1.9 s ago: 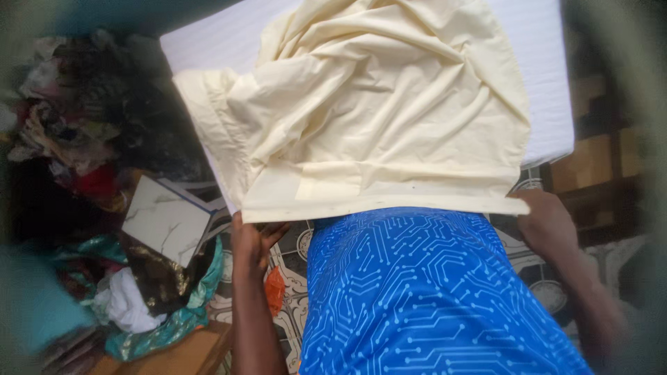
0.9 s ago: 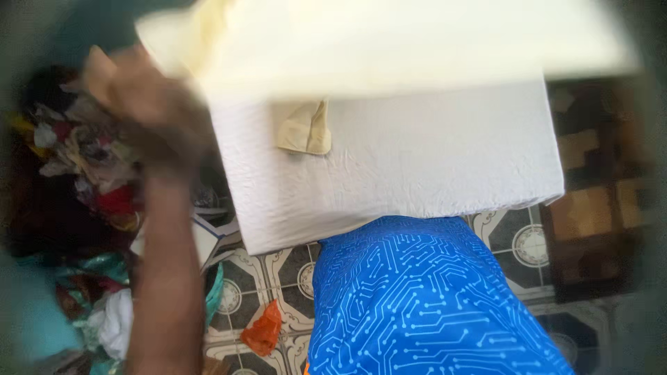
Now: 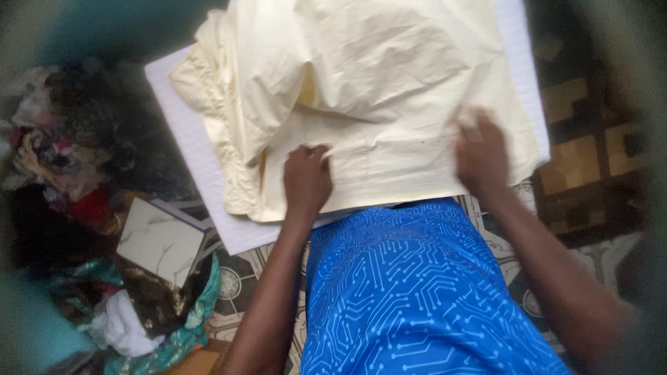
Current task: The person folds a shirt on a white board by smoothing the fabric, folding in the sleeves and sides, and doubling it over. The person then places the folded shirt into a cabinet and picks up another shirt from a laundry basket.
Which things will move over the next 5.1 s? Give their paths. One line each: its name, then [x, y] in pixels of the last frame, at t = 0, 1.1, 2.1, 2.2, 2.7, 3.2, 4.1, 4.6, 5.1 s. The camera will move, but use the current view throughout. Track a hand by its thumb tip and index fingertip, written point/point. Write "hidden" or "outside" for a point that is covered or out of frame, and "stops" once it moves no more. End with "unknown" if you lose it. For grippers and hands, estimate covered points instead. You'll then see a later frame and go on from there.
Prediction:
cream shirt: [360, 104] [362, 96] [368, 98] [365, 98] [357, 98] [357, 101] [350, 107] [340, 116] [366, 126]
left hand: [326, 163]/[327, 150] [371, 175]/[343, 116] [345, 119]/[323, 111] [353, 115]/[337, 106] [394, 145]/[389, 121] [411, 162]/[387, 114] [381, 198]/[360, 166] [263, 221]/[242, 209] [251, 180]/[208, 172]
right hand: [459, 147]/[458, 126] [468, 41]/[484, 34] [523, 113]/[541, 107] [510, 126]/[531, 121] [420, 131]/[425, 101] [434, 128]/[448, 92] [402, 208]/[402, 167] [487, 180]/[516, 143] [439, 201]/[450, 191]

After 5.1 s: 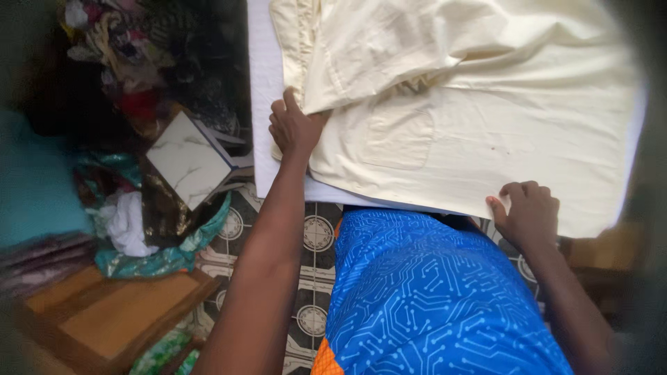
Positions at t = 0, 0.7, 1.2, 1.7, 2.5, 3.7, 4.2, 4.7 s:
cream shirt: [459, 99] [475, 97] [471, 40] outside [421, 90] [422, 71] [406, 73] [415, 78]
left hand: [327, 113]/[289, 90] [326, 107]/[327, 111] outside outside [275, 143]/[266, 143] [414, 84]/[408, 42] [430, 150]/[423, 114] [305, 173]/[289, 171]
right hand: [492, 197]/[504, 192] [468, 216]/[481, 198] [585, 168]/[604, 155] [630, 149]/[628, 139] [571, 208]/[573, 209] [580, 56]/[597, 43] [444, 162]/[457, 128] [578, 189]/[589, 199]

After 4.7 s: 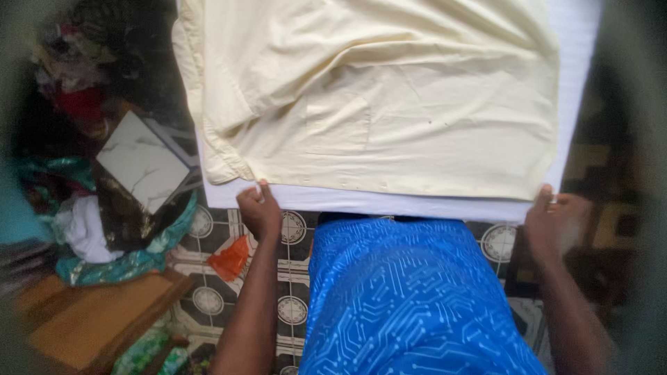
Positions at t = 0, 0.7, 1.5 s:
cream shirt: [375, 78] [392, 86] [401, 104]
left hand: [268, 185]/[252, 183] [277, 179]/[278, 180] [228, 171]/[241, 156]
right hand: [541, 186]/[553, 194] [562, 199]/[561, 195] [570, 207]/[586, 209]

